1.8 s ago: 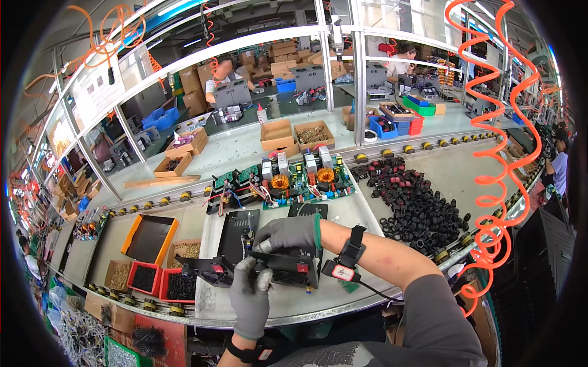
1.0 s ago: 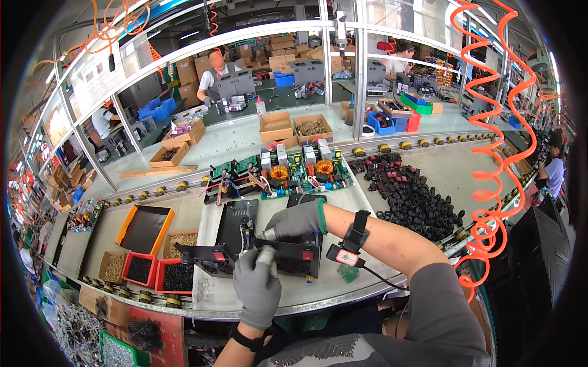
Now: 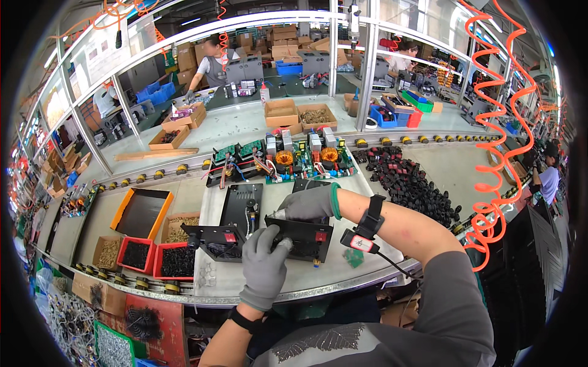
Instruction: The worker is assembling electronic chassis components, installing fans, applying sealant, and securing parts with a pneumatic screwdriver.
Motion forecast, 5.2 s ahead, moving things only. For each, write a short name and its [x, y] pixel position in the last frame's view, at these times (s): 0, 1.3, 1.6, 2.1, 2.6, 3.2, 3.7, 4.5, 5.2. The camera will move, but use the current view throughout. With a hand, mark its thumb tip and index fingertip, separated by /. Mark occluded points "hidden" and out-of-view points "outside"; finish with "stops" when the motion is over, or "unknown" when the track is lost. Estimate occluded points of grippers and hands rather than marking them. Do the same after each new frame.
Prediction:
black chassis with fan and red switch: [230, 225] [240, 224] [256, 235] [270, 238] [264, 235] stops
black chassis with fan and red switch: [301, 231] [302, 224] [325, 228] stops
white sealant squeeze bottle: hidden hidden hidden hidden hidden [523, 271] [372, 182] [340, 211] [329, 198]
left hand: [282, 246]/[281, 230] [236, 237]/[234, 211] [272, 240]/[265, 226] [286, 237]/[280, 223] [317, 291]/[316, 278] [313, 294]/[310, 285] [273, 295]/[269, 287] [265, 305]/[256, 294] [269, 303]/[256, 287]
right hand: [274, 219]/[280, 217] [315, 239]/[312, 222] [347, 229]/[341, 217] [501, 279]/[493, 279] [446, 263]/[454, 256] [519, 273]/[514, 265] [383, 182]/[365, 176] [353, 211]/[337, 205] [338, 199]/[326, 191]

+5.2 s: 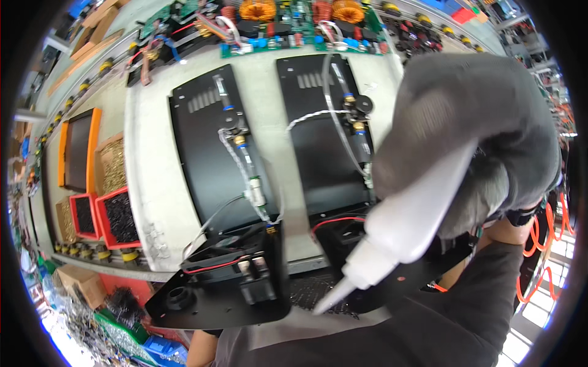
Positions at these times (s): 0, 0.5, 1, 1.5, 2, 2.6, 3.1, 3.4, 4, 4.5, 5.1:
black chassis with fan and red switch: [222, 202] [222, 202] [222, 202] [222, 202] [222, 202] [222, 202] [351, 149] [482, 154] hidden hidden hidden
black chassis with fan and red switch: [335, 183] [335, 183] [335, 183] [335, 183] [335, 183] [335, 183] [449, 154] [511, 157] hidden hidden hidden
white sealant squeeze bottle: [404, 225] [195, 279] [192, 298] [186, 295] [490, 257] [510, 287] hidden hidden hidden hidden hidden
whitish conveyor pallet: [262, 147] [262, 147] [262, 147] [262, 147] [273, 135] [293, 133] [409, 139] [506, 174] [563, 190] stops
left hand: [244, 267]/[222, 247] [243, 269]/[223, 251] [236, 270]/[226, 255] [239, 272]/[229, 256] [145, 242]/[130, 235] [137, 228]/[142, 225] [211, 223]/[215, 216] [387, 199]/[375, 186] [348, 144]/[338, 135] [125, 275]/[131, 250] [195, 349]/[192, 326]
right hand: [433, 250]/[398, 187] [230, 277]/[186, 254] [217, 282]/[171, 265] [220, 276]/[170, 263] [459, 357]/[453, 225] [505, 290]/[513, 281] [445, 210]/[449, 203] [442, 217]/[445, 210] [441, 311]/[430, 303] [355, 215]/[365, 202] [352, 205]/[358, 200]

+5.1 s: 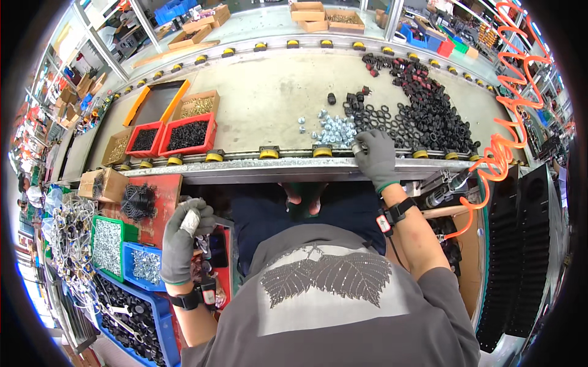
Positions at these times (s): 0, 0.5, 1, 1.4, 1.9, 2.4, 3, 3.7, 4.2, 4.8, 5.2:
long wooden stick: [175, 53] [175, 53] [175, 53] [175, 53] [175, 53] [179, 52] [173, 55] [88, 83] [65, 145] [74, 144] [78, 135]
grey-green conveyor pallet: [81, 151] [81, 151] [81, 151] [81, 151] [81, 151] [81, 151] [81, 151] [81, 151] [81, 151] [87, 141] [90, 133]
left hand: [195, 212]/[203, 204] [217, 197]/[221, 193] [226, 199]/[228, 191] [199, 157]/[206, 145] [216, 83]/[214, 90] [211, 44]/[197, 51] [196, 50]/[199, 53] [90, 104]/[86, 118] [66, 148]/[69, 150] [80, 152]/[83, 152] [89, 146]/[91, 148]
right hand: [357, 145]/[361, 141] [352, 148]/[356, 144] [359, 150]/[361, 144] [359, 148]/[361, 141] [289, 109]/[288, 103] [279, 106]/[284, 105] [279, 111]/[283, 111] [283, 112]/[289, 112] [299, 110]/[303, 110] [305, 106]/[310, 107] [295, 107]/[300, 108]

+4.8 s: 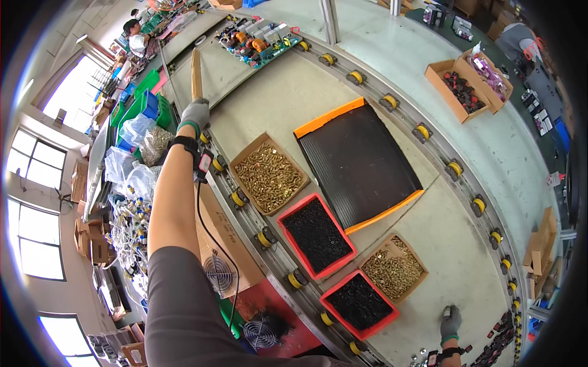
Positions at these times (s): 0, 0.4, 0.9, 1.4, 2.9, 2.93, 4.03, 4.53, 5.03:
long wooden stick: [197, 83] [205, 92] [246, 287] outside [415, 82] stops
grey-green conveyor pallet: [225, 69] [234, 74] [331, 199] [391, 276] [414, 313] [417, 311] [450, 262] stops
left hand: [203, 105]/[208, 103] [220, 126]/[222, 126] outside unknown
right hand: [448, 308]/[450, 308] [445, 305]/[445, 306] [436, 308]/[438, 303] [408, 346]/[424, 327] outside/[440, 365] outside/[441, 364] unknown

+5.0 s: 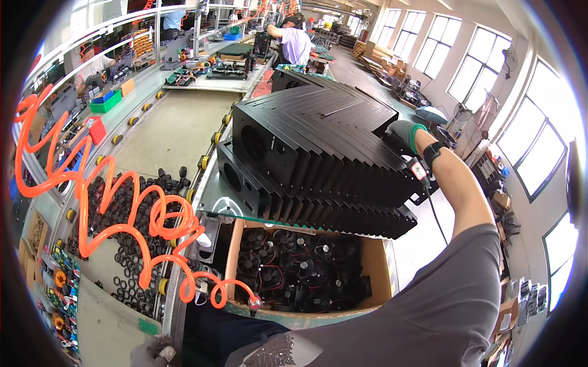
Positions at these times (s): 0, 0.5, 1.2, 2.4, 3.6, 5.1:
black vented metal panel: hidden [423, 108] hidden outside stops
black vented metal panel: hidden [426, 114] hidden [129, 359] outside outside
red pneumatic screwdriver: [254, 305] [254, 305] [254, 305] hidden [258, 309] [128, 314]
left hand: [170, 352]/[169, 342] [155, 359]/[157, 344] unknown
right hand: [390, 133]/[392, 138] [429, 94]/[428, 98] unknown

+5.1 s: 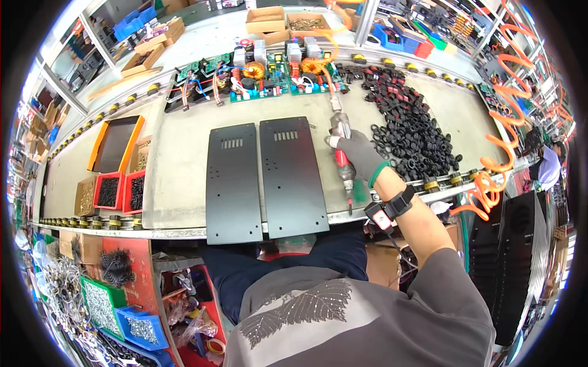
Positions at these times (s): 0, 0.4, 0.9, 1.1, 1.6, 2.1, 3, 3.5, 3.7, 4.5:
red pneumatic screwdriver: [343, 156] [335, 148] [342, 137] [356, 139] [346, 171] [345, 176] [347, 190] [374, 174] [362, 163] [363, 170]
handful of black rubber feet: hidden hidden hidden [89, 311] [238, 153] [246, 169] stops
left hand: outside/[126, 365] outside outside [90, 304]/[95, 308] [257, 154]/[245, 147] [244, 189]/[227, 156] [186, 168]/[194, 166] [80, 292]/[84, 291] [114, 358]/[114, 361] [103, 302]/[98, 306]
right hand: [332, 135]/[334, 141] [329, 163]/[343, 145] [333, 141]/[332, 118] [336, 153]/[337, 119] [317, 190]/[322, 146] [313, 192]/[319, 151] [314, 204]/[310, 175] [333, 193]/[338, 165] [329, 186]/[329, 161] [336, 184]/[335, 155]

